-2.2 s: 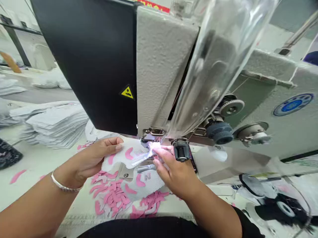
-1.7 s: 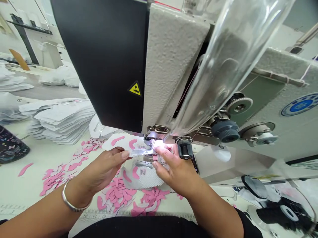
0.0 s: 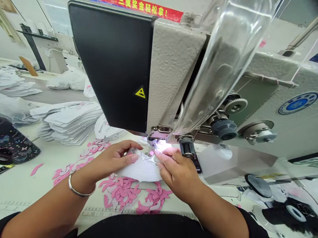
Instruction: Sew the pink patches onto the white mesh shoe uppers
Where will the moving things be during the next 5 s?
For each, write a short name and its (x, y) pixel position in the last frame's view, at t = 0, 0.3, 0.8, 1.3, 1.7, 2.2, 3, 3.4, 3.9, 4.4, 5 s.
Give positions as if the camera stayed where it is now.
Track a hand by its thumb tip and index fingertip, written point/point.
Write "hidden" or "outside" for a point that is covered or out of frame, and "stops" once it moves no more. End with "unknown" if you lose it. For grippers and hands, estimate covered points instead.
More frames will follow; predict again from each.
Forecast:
white mesh shoe upper with several pink patches: (142, 164) (143, 164) (150, 171) (151, 170) (152, 170) (152, 170) (151, 172) (152, 174) (150, 173) (141, 165) (145, 164)
curved pink patch: hidden hidden hidden hidden (170, 176) (156, 182) (157, 160) (156, 159) (156, 156) (155, 151) (155, 150)
left hand: (138, 156)/(141, 150) (141, 156)/(133, 158) (147, 162)/(141, 168) (149, 161)/(145, 167) (153, 185)/(151, 175) (151, 187)/(149, 196) (155, 161)/(147, 166) (154, 161)/(152, 165) (154, 154)/(151, 162) (157, 150)/(154, 151) (154, 147)/(153, 148)
right hand: (160, 164)/(156, 153) (168, 161)/(164, 156) (178, 147)/(176, 152) (166, 165)/(163, 163) (173, 176)/(168, 178) (156, 181)/(159, 179) (163, 158)/(163, 161) (162, 156)/(161, 158) (160, 155)/(160, 156) (164, 160)/(157, 155) (162, 162)/(157, 158)

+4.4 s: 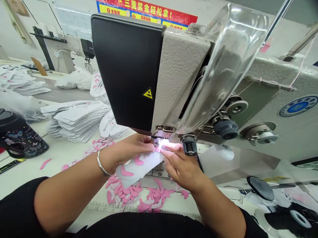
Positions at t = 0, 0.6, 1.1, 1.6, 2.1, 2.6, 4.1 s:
white mesh shoe upper with several pink patches: (144, 163) (148, 162) (150, 159) (150, 158) (150, 157) (159, 155) (161, 154)
left hand: (160, 148)/(157, 150) (157, 146)/(155, 147) (157, 148)/(158, 150) (158, 146)/(157, 150) (157, 147)/(157, 150) (158, 160)/(160, 152) (152, 155)/(159, 150)

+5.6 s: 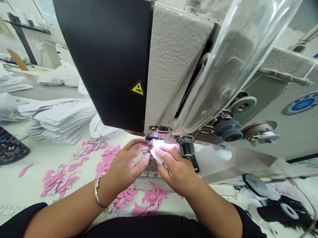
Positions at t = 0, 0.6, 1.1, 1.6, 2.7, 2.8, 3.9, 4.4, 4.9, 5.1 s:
white mesh shoe upper with several pink patches: (157, 153) (156, 150) (145, 144) (135, 137) (135, 137) (135, 137) hidden hidden hidden hidden
white mesh shoe upper with N logo: (102, 128) (102, 128) (102, 128) (102, 128) (137, 184) (138, 183) (166, 160) (167, 155) stops
curved pink patch: hidden hidden hidden hidden hidden hidden hidden hidden (129, 180) (121, 160)
left hand: (147, 154)/(151, 148) (144, 156)/(148, 148) (120, 168)/(125, 166) (104, 146)/(106, 142) (123, 198)/(129, 196) (118, 202)/(126, 195) (132, 151)/(133, 153) (127, 181)/(127, 179) (129, 180)/(126, 182) (123, 162)/(120, 159)

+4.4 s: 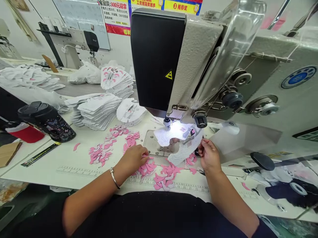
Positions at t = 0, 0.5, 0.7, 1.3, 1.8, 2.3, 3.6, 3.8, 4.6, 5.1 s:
white mesh shoe upper with N logo: (180, 138) (180, 138) (180, 138) (174, 136) stops
curved pink patch: hidden (150, 155) (146, 136) (163, 134) (164, 135) (164, 136) (164, 135) (164, 135) (169, 131) (170, 131)
left hand: (147, 157)/(147, 156) (150, 154)/(148, 156) (148, 136)/(145, 135) (164, 133)/(159, 135) (165, 135)/(160, 136) (165, 135)/(160, 137) (166, 132)/(162, 130) (168, 132)/(165, 133) (172, 128)/(169, 128) (172, 128)/(170, 127)
right hand: (202, 141)/(201, 141) (207, 140)/(205, 141) (200, 148)/(198, 143) (172, 142)/(170, 138) (170, 144)/(168, 141) (171, 143)/(168, 141) (172, 143)/(166, 142) (172, 143)/(167, 142) (176, 139)/(171, 137) (176, 139)/(171, 137)

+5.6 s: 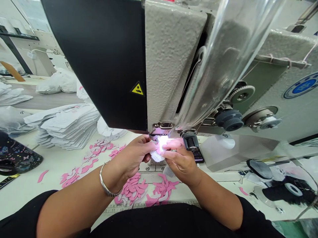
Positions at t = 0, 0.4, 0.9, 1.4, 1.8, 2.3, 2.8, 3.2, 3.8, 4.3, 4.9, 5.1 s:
white mesh shoe upper with N logo: (164, 148) (164, 148) (164, 147) (165, 148) (172, 153) (174, 154) (175, 158) (170, 158) (176, 152) stops
left hand: (161, 144)/(158, 145) (160, 146)/(157, 146) (160, 145)/(156, 148) (157, 145)/(155, 147) (156, 142)/(154, 145) (158, 136)/(152, 146) (153, 163)/(148, 164) (157, 159)/(153, 164) (151, 149)/(147, 153) (144, 174)/(140, 179) (153, 188)/(151, 184) (155, 192)/(151, 190)
right hand: (166, 155)/(160, 155) (166, 154)/(160, 154) (166, 153)/(159, 151) (166, 153)/(158, 148) (164, 154)/(159, 145) (163, 155)/(159, 146) (165, 154)/(160, 147) (167, 149)/(163, 144) (170, 185)/(163, 182) (167, 174)/(167, 175) (158, 185)/(157, 187) (154, 184)/(154, 188)

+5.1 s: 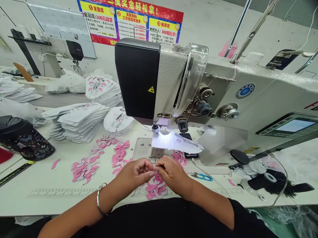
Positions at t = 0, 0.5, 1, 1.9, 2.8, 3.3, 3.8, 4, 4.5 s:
white mesh shoe upper with N logo: (175, 142) (171, 141) (167, 143) (166, 142) (166, 142) stops
curved pink patch: (155, 171) (152, 139) (157, 141) (157, 140) (159, 140) (160, 138) stops
left hand: (155, 172)/(152, 173) (154, 138)/(150, 140) (157, 138)/(152, 141) (159, 137)/(153, 141) (161, 136)/(157, 134) (161, 136)/(157, 132) stops
right hand: (154, 167)/(154, 170) (166, 149)/(165, 139) (162, 151)/(163, 142) (162, 152)/(159, 143) (165, 151)/(162, 144) (168, 148)/(163, 143) stops

